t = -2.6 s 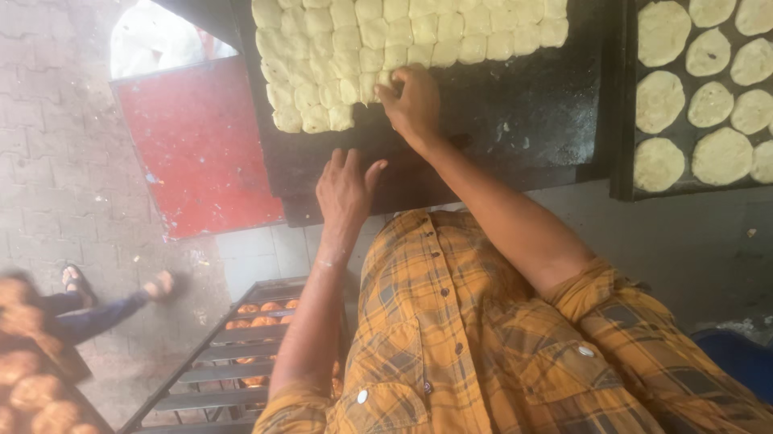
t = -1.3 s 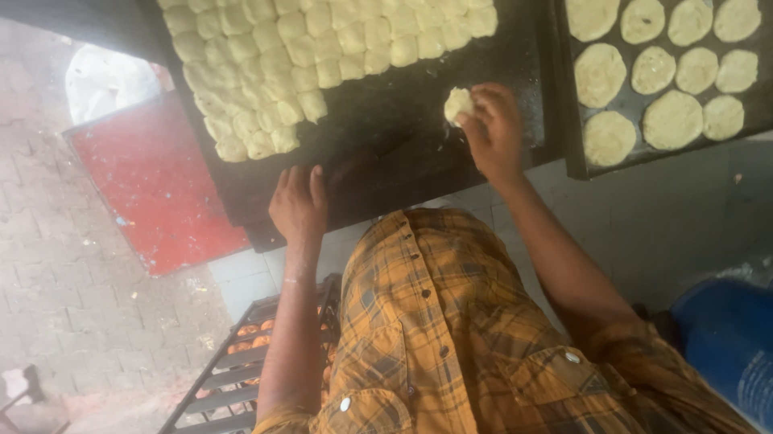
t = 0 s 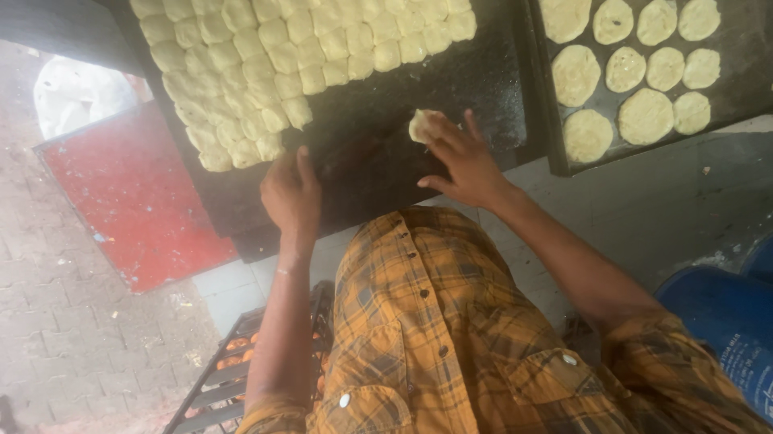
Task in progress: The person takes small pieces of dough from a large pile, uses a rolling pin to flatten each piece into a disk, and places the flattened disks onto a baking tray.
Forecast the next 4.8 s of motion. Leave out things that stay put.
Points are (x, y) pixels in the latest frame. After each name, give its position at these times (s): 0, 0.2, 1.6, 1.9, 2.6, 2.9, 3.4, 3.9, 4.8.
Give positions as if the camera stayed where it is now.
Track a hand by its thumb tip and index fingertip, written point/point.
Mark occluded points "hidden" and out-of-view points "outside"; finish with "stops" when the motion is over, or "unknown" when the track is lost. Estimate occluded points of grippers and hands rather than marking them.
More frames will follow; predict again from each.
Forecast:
dark wooden rolling pin: (360, 149) (401, 142) (367, 178) (345, 170) (362, 174) (356, 168) (343, 164) (335, 155) (354, 145)
small dough piece: (423, 125) (418, 119) (609, 122) (652, 114) (737, 98) stops
small dough piece: (297, 112) (297, 112) (297, 112) (297, 112) (297, 112) (297, 112) (413, 112) (442, 132) (407, 128)
left hand: (303, 148)/(302, 162) (344, 129)/(338, 142) (329, 169)/(326, 180) (309, 166)/(307, 184) (319, 167)/(314, 176) (312, 166)/(309, 176) (299, 161)/(296, 171) (289, 153)/(285, 165) (315, 137)/(305, 156)
right hand: (421, 176)/(425, 125) (448, 123)/(449, 113) (622, 120)/(647, 100) (747, 108)/(743, 117) unknown

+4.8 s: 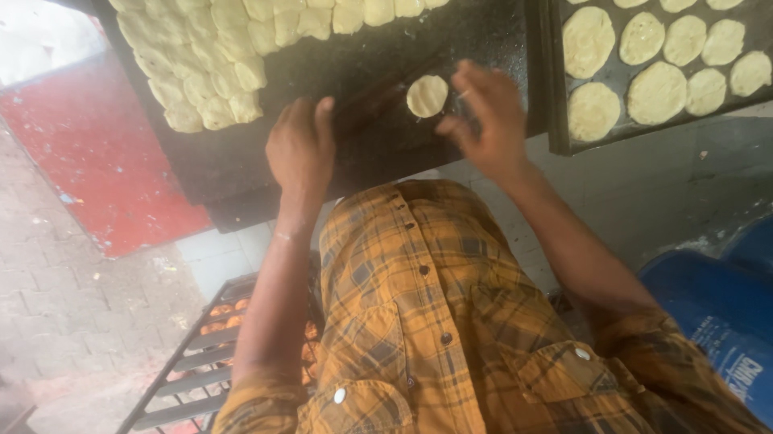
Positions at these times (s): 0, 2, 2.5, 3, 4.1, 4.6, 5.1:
dark wooden rolling pin: (368, 111) (352, 139) (361, 138) (343, 137) (331, 125) (330, 112) (366, 74)
small dough piece: (250, 75) hidden hidden (288, 54) (456, 91) (420, 80) (394, 96)
left hand: (328, 98)/(314, 120) (312, 130)/(308, 152) (312, 133)/(308, 150) (300, 132)/(296, 143) (278, 121)/(280, 135) (278, 113)/(280, 135) (326, 41)/(314, 60)

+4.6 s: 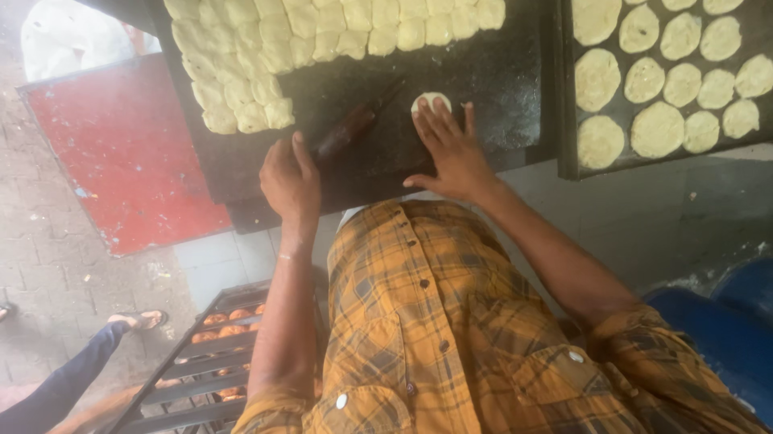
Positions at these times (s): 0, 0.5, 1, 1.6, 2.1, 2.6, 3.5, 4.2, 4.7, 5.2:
dark wooden rolling pin: (345, 133) (380, 99) (392, 161) (369, 164) (346, 173) (349, 166) (359, 145) (344, 142) (341, 139) (408, 135)
small dough piece: (430, 106) (405, 119) (429, 113) (630, 84) hidden hidden hidden outside outside hidden
small dough piece: (279, 113) (279, 113) (279, 113) (279, 113) (279, 113) (335, 118) (453, 127) (483, 126) (429, 120) (426, 114)
left hand: (298, 132)/(297, 153) (345, 68)/(332, 85) (349, 151)/(340, 156) (329, 152)/(324, 167) (310, 157)/(305, 183) (307, 158)/(300, 171) (325, 151)/(317, 163) (305, 147)/(306, 165) (299, 143)/(300, 159) (363, 114)/(349, 132)
right hand: (406, 180)/(419, 112) (423, 69)/(437, 87) (433, 114)/(437, 104) (633, 103)/(664, 67) unknown

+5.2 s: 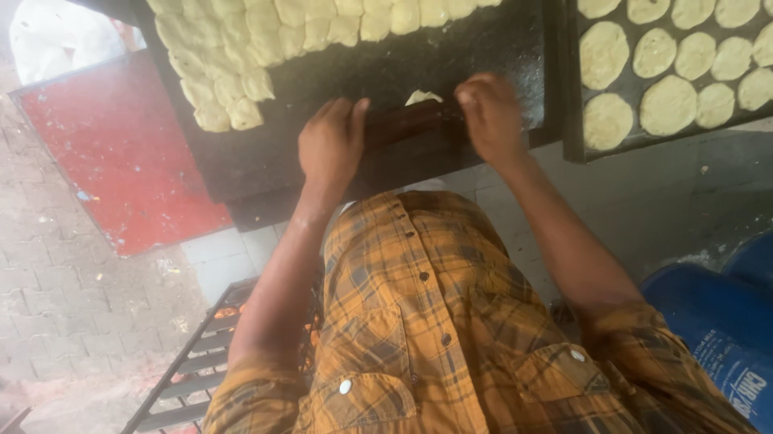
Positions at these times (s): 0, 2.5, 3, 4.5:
dark wooden rolling pin: (405, 122) (366, 159) (392, 136) (365, 120)
small dough piece: (257, 84) hidden (280, 81) (463, 107)
left hand: (358, 100)/(344, 119) (333, 167)/(315, 160) (378, 161)/(353, 132) (366, 141)/(328, 138)

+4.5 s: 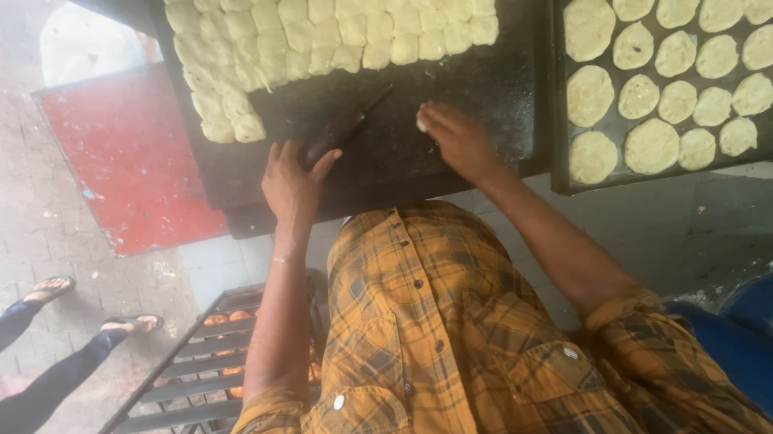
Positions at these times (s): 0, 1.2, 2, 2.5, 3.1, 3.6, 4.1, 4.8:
dark wooden rolling pin: (337, 133) (397, 162) (376, 163) (360, 162) (353, 152) (343, 153) (333, 139) (331, 133)
small dough piece: (425, 121) (412, 126) (612, 90) hidden hidden hidden hidden hidden
small dough piece: (248, 128) (248, 128) (248, 128) (248, 128) (248, 128) (200, 135) (425, 117) (401, 127)
left hand: (337, 152)/(302, 148) (381, 163)/(359, 149) (345, 161)/(336, 157) (337, 153)/(324, 159) (317, 152)/(306, 157) (314, 168)/(308, 164) (303, 141)/(299, 155) (292, 143)/(291, 157)
right hand: (434, 126)/(422, 109) (422, 122)/(430, 114) (632, 102)/(654, 74) unknown

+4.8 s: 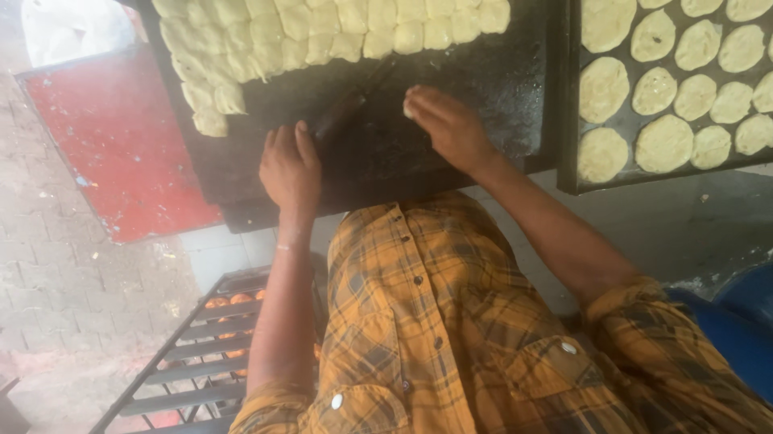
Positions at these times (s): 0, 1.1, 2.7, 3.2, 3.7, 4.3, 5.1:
dark wooden rolling pin: (339, 115) (395, 120) (363, 147) (381, 142) (379, 134) (356, 137) (364, 122)
small dough piece: (412, 107) (399, 98) hidden hidden hidden hidden hidden
small dough piece: (494, 16) (494, 16) (494, 16) (494, 16) (512, 38) (460, 128) (445, 108)
left hand: (299, 124)/(298, 140) (358, 98)/(348, 109) (333, 128)/(331, 145) (335, 138)/(331, 150) (330, 130)/(325, 144) (308, 136)/(304, 153) (317, 123)/(315, 141)
right hand: (423, 114)/(406, 99) (428, 90)/(440, 97) unknown

